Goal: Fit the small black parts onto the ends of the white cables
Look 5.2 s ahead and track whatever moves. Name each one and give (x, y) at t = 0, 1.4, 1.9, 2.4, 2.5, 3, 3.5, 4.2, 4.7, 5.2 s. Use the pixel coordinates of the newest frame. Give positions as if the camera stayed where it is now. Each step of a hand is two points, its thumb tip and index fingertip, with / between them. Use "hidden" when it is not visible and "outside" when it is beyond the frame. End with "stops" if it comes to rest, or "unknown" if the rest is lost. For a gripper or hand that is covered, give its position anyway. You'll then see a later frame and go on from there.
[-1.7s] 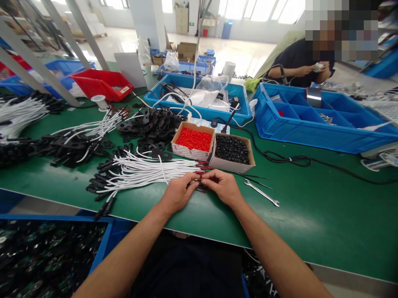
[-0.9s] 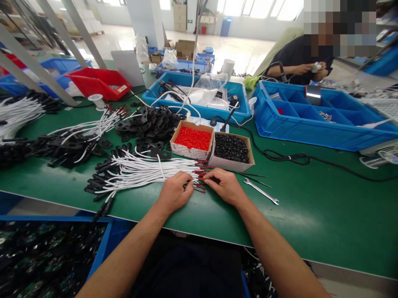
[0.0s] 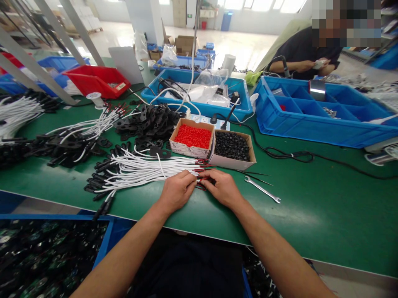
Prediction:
white cable with black plug: (157, 169) (159, 160) (33, 90) (48, 118) hidden hidden hidden hidden hidden hidden
flat black plastic plate: hidden hidden hidden hidden hidden (150, 147) (180, 159) (216, 161) (220, 159) (223, 157)
left hand: (196, 182)/(195, 185) (164, 163)/(169, 161) (61, 96)/(71, 96) (73, 106)/(70, 107) (104, 120)/(102, 119) (156, 149)/(146, 146) (177, 157)/(173, 151) (181, 162)/(178, 164) (183, 165)/(183, 164) (185, 158)/(184, 160)
right hand: (202, 181)/(200, 179) (224, 166)/(223, 165) (210, 171)/(209, 163) (206, 172)/(203, 166) (206, 172)/(204, 166) (206, 173)/(203, 168) (203, 182)/(202, 172) (219, 166)/(216, 164) (224, 163)/(221, 162) (228, 160)/(223, 158)

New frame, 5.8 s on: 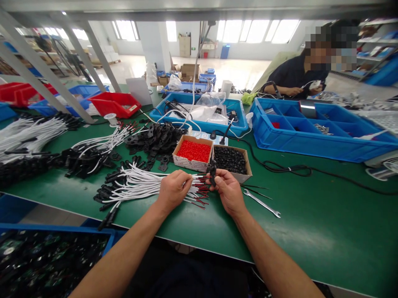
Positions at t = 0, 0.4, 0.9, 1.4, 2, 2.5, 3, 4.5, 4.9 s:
white cable with black plug: (160, 176) (164, 180) (163, 174) (160, 175) (157, 177) (160, 177) (161, 177) (156, 180) (153, 179)
flat black plastic plate: (211, 172) (199, 178) (154, 162) (145, 170) stops
small black cap: hidden hidden hidden hidden (217, 162) (210, 181) (209, 182) hidden hidden
left hand: (192, 178)/(191, 182) (198, 187)/(197, 170) (164, 167)/(158, 154) (200, 187)/(205, 181) (198, 185)/(203, 179) (199, 186)/(203, 182) (199, 187)/(203, 183) (201, 193)/(204, 192) (199, 191)/(202, 191)
right hand: (214, 178)/(213, 173) (200, 190)/(203, 182) (207, 183)/(202, 178) (218, 163)/(217, 159) (218, 164)/(218, 162) (212, 185)/(212, 180) (212, 187)/(211, 182) (202, 159)/(200, 156) (199, 156)/(201, 155)

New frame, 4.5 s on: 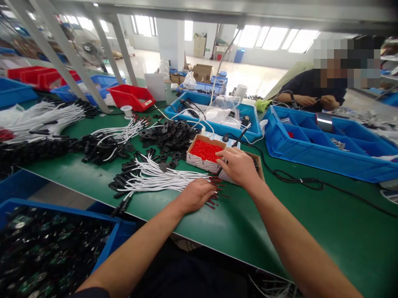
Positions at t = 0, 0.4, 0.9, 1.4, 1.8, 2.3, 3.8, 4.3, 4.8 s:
white cable with black plug: (171, 175) (168, 174) (171, 174) (174, 171) stops
small red cap: hidden hidden hidden (229, 179) (225, 184) (225, 183) (216, 190) (215, 188) hidden
left hand: (215, 193)/(217, 193) (213, 191)/(215, 191) (214, 192)/(214, 192) (210, 184)/(213, 181) (212, 185)/(215, 183) (214, 186)/(215, 185) (210, 189)/(211, 189) stops
right hand: (218, 160)/(217, 157) (213, 157)/(215, 156) (210, 154)/(212, 154) (229, 179)/(230, 176) (225, 187)/(227, 183) (228, 185)/(227, 182) (219, 193)/(219, 192) (218, 191)/(219, 191) (217, 192)/(216, 192)

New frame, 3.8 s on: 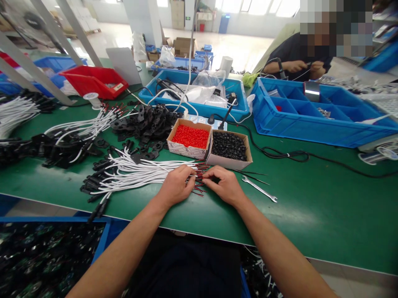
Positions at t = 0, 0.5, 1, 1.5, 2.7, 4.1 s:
white cable with black plug: (154, 164) (154, 164) (155, 165) (155, 165) (156, 163) (34, 100)
left hand: (194, 178)/(195, 178) (195, 177)/(195, 177) (197, 178)/(195, 180) (196, 178)/(194, 181) (178, 169)/(179, 166) (51, 102)/(47, 96)
right hand: (204, 180)/(204, 179) (203, 178)/(205, 178) (202, 179)/(202, 180) (200, 180)/(198, 180) (208, 173)/(207, 172) (193, 186)/(188, 174)

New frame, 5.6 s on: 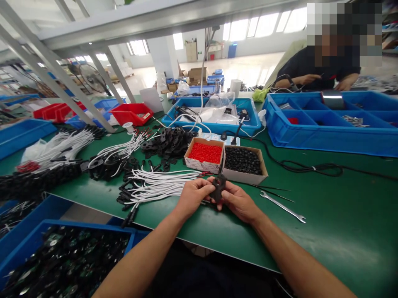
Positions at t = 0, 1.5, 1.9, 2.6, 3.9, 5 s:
white cable with black plug: hidden (167, 180) (172, 179) (181, 177) (167, 177) (172, 178)
flat black plastic plate: (218, 188) (228, 176) (214, 181) (172, 173) (174, 177) (174, 177)
left hand: (216, 187)/(213, 192) (194, 182)/(195, 183) (204, 187)/(204, 188) (174, 171)/(171, 162) (210, 187)/(213, 184) (210, 189)/(212, 189)
right hand: (219, 193)/(211, 181) (230, 177)/(223, 171) (216, 189)/(216, 181) (222, 183)/(218, 180) (237, 166)/(237, 165) (225, 189)/(226, 184)

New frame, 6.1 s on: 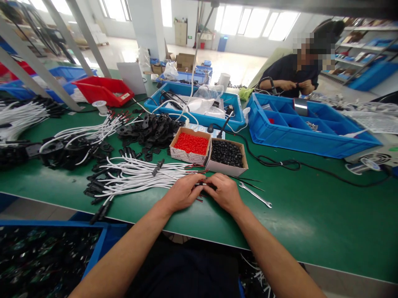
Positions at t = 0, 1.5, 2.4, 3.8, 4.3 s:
small red cap: hidden (216, 173) (209, 179) hidden hidden
left hand: (201, 187)/(207, 181) (196, 177)/(197, 177) (199, 180)/(199, 181) stops
right hand: (205, 186)/(205, 184) (219, 174)/(219, 170) (211, 181)/(212, 178) (203, 181)/(201, 180) (203, 181)/(202, 181)

